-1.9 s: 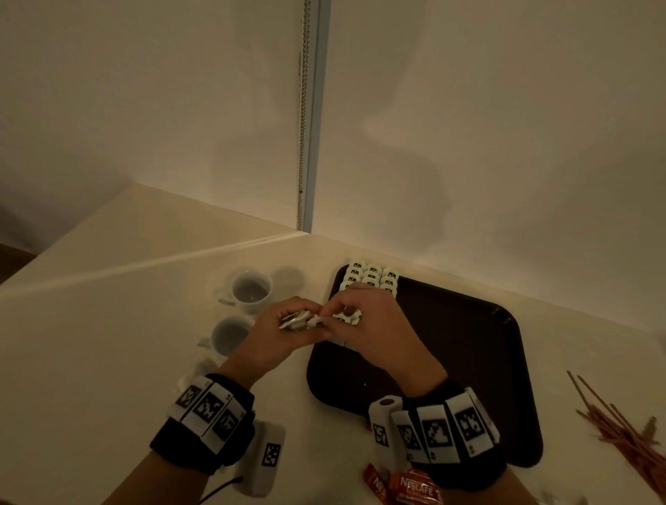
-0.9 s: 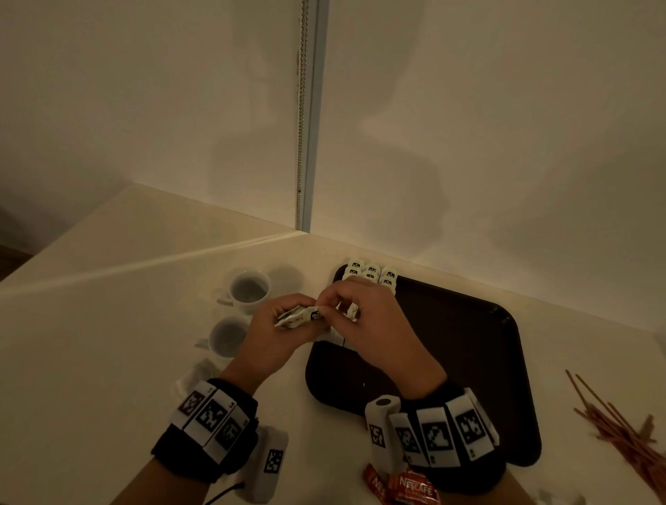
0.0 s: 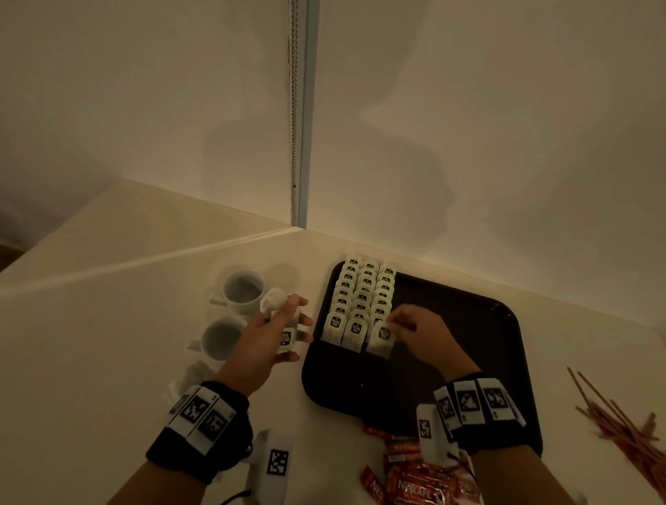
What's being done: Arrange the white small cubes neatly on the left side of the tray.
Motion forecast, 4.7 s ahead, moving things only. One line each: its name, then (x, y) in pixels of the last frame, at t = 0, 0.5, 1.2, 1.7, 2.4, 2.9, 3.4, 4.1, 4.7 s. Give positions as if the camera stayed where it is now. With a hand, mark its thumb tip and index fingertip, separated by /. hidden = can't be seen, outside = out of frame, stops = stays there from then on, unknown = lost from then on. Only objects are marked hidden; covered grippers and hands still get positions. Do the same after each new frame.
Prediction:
white tea bag with dark label: hidden hidden (315, 318) (321, 304) (333, 291) (339, 291) (344, 294) (330, 339) (331, 340)
white tea bag with dark label: (281, 321) (291, 320) (292, 317) (285, 301) (306, 296) (307, 294) (295, 294) (267, 324) (289, 324)
left hand: (295, 294)/(309, 301) (274, 278)/(315, 299) (294, 290)/(311, 290) (321, 304)/(316, 292) (341, 303)/(338, 292) (351, 299)/(345, 283) (318, 293)/(323, 291) (249, 286)/(290, 313) (277, 273)/(317, 299)
right hand: (389, 324)/(386, 322) (382, 325)/(382, 323) (307, 333)/(298, 307) (331, 292)/(321, 288) (340, 285)/(337, 282) (346, 278)/(342, 276) (355, 281)/(352, 278) (336, 327)/(337, 325) (299, 296)/(296, 290)

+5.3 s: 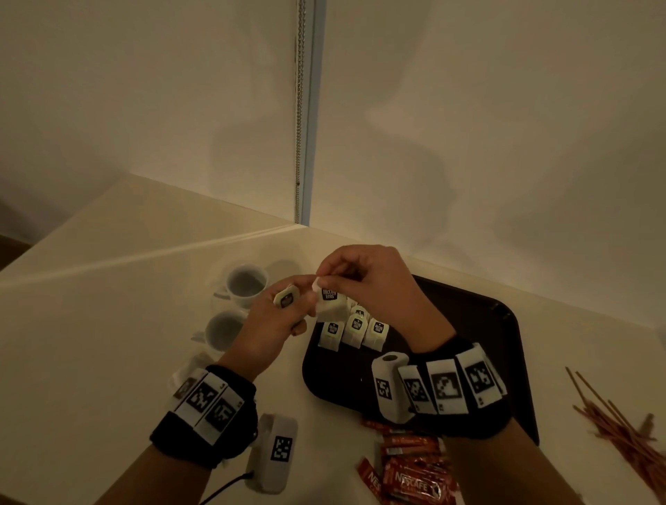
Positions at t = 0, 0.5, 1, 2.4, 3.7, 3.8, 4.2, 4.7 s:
white tea bag with dark label: (330, 299) (329, 298) (324, 289) (352, 340) stops
white tea bag with dark label: (287, 299) (308, 302) (302, 300) (297, 307) (378, 340) (376, 357) (374, 349) (374, 346)
left hand: (321, 291)/(325, 283) (347, 313)/(352, 303) (338, 295)/(343, 299) (292, 275)/(307, 288) (257, 373)/(263, 355) (226, 392)/(228, 383) (140, 454)/(156, 443) (177, 458)/(161, 408)
right hand: (318, 279)/(319, 272) (317, 285)/(319, 279) (321, 277)/(317, 268) (327, 288)/(324, 286) (385, 328)/(379, 325) (383, 345)/(379, 341) (381, 341)/(381, 338) (285, 367)/(284, 355)

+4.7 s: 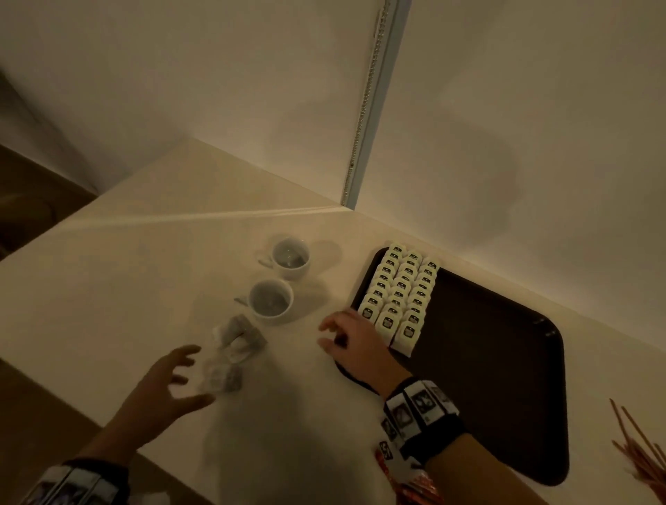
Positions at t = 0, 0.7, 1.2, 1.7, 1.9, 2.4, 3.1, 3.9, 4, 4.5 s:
white tea bag with dark label: (223, 378) (238, 366) (287, 352) (388, 299) (420, 289) (411, 286) (421, 270) (364, 336) (362, 335) (367, 325)
white tea bag with dark label: (246, 345) hidden hidden hidden hidden hidden hidden hidden hidden (314, 292)
white tea bag with dark label: (231, 329) (225, 342) (223, 321) (346, 303) (364, 305) (360, 299) (376, 270) (309, 290) (307, 286) (305, 270)
left hand: (214, 403)/(203, 355) (220, 344)/(215, 341) (224, 314)/(212, 323) (359, 285)/(379, 286) (363, 279)/(372, 281) (372, 272)/(380, 275) (394, 262)/(409, 248) (302, 245)/(324, 265) (297, 242)/(324, 263) (288, 240)/(330, 269)
right hand: (320, 340)/(321, 330) (248, 362)/(248, 351) (277, 372)/(280, 357) (353, 313)/(375, 294) (410, 280)/(401, 279) (414, 275)/(412, 276) (428, 260)/(425, 256) (372, 326)/(370, 321) (367, 327)/(368, 323) (364, 291)/(368, 289)

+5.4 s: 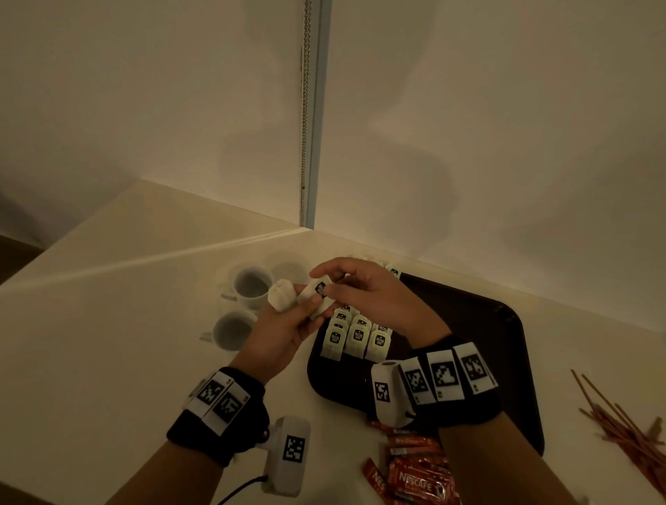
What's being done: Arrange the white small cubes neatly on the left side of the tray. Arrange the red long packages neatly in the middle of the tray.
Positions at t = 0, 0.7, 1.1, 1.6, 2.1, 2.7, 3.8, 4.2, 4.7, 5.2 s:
white tea bag with dark label: (316, 294) (359, 314) (352, 359) (353, 347) stops
white tea bag with dark label: (281, 296) (294, 317) (285, 313) (297, 309) (325, 290) (337, 293) (374, 356) (378, 362) stops
bunch of red Nescafe sachets: (419, 474) (419, 474) (419, 474) (419, 474) (419, 474) (419, 474) (419, 474) (420, 488) (411, 474) (410, 452)
left hand: (318, 293)/(319, 287) (302, 303)/(307, 311) (283, 297)/(296, 307) (298, 299)/(306, 302) (337, 303)/(331, 282) (351, 310)/(356, 304) (170, 444)/(180, 442) (172, 456)/(182, 454) (188, 486)/(199, 485) (182, 485)/(197, 484)
right hand: (324, 288)/(312, 275) (365, 307)/(362, 300) (359, 348)/(358, 343) (356, 331)/(358, 326) (328, 282)/(324, 278) (339, 282)/(337, 280) (379, 346)/(383, 344) (415, 482)/(400, 419) outside/(409, 452) (409, 482)/(416, 440)

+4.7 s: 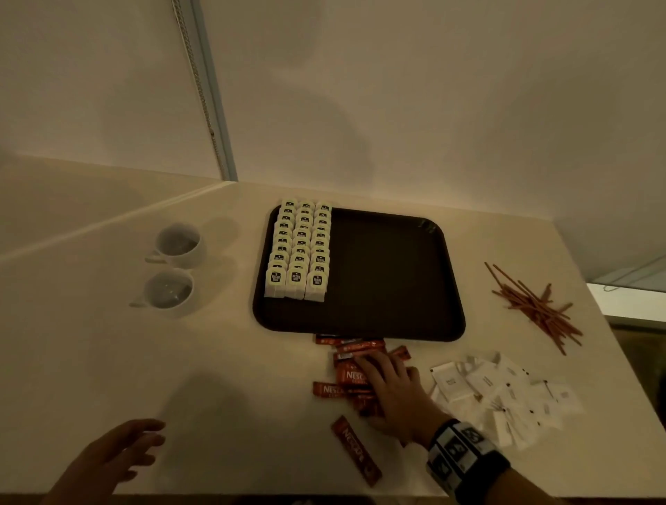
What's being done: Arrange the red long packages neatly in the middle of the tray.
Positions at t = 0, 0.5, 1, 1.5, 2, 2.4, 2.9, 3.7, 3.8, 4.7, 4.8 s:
bunch of red Nescafe sachets: (364, 375) (362, 361) (340, 267) (292, 236) (279, 251) (273, 247) (257, 244) (265, 235) (253, 228) (294, 227) (293, 226)
red Nescafe sachet: hidden hidden hidden hidden hidden hidden hidden (293, 259) (296, 262) (336, 238) (330, 230)
left hand: (150, 435)/(161, 431) (143, 435)/(158, 430) (310, 285)/(310, 263) (310, 235)/(315, 226) (293, 246)/(297, 235) (288, 236)/(288, 231) (269, 230)/(270, 225) (274, 222)/(278, 211) (263, 219)/(262, 212) (323, 233)/(322, 219) (319, 225)/(313, 214)
right hand: (356, 416)/(356, 354) (358, 376)/(361, 344) (331, 275)/(331, 255) (294, 273)/(297, 233) (281, 276)/(312, 238) (276, 284)/(279, 274) (307, 271)/(292, 267) (311, 266)/(314, 247) (323, 269)/(322, 254) (346, 235)/(336, 238) (353, 220)/(333, 232)

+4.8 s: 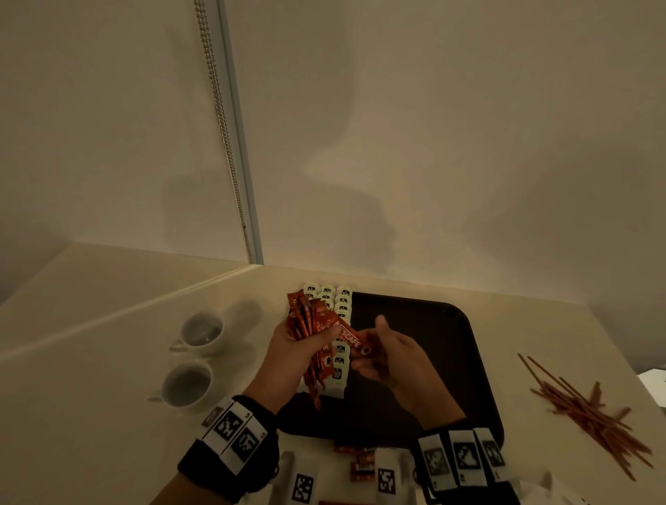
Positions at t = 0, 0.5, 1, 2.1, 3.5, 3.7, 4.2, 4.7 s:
bunch of red Nescafe sachets: (312, 338) (310, 342) (306, 341) (288, 333) (295, 333) (293, 333) (290, 335) (303, 317)
red Nescafe sachet: (350, 336) (349, 328) (350, 329) (368, 301) (376, 268) stops
left hand: (339, 331)/(333, 316) (336, 330)/(329, 317) (327, 327)/(322, 318) (296, 311)/(304, 314) (309, 312)/(307, 312) (309, 315)/(306, 315) (304, 315)/(301, 317) (307, 289)/(314, 296)
right hand: (373, 323)/(353, 335) (364, 335)/(363, 324) (377, 336)/(372, 326) (383, 304)/(392, 304) (387, 309)/(385, 305) (391, 318)/(393, 313) (381, 309)/(387, 305) (337, 295)/(343, 296)

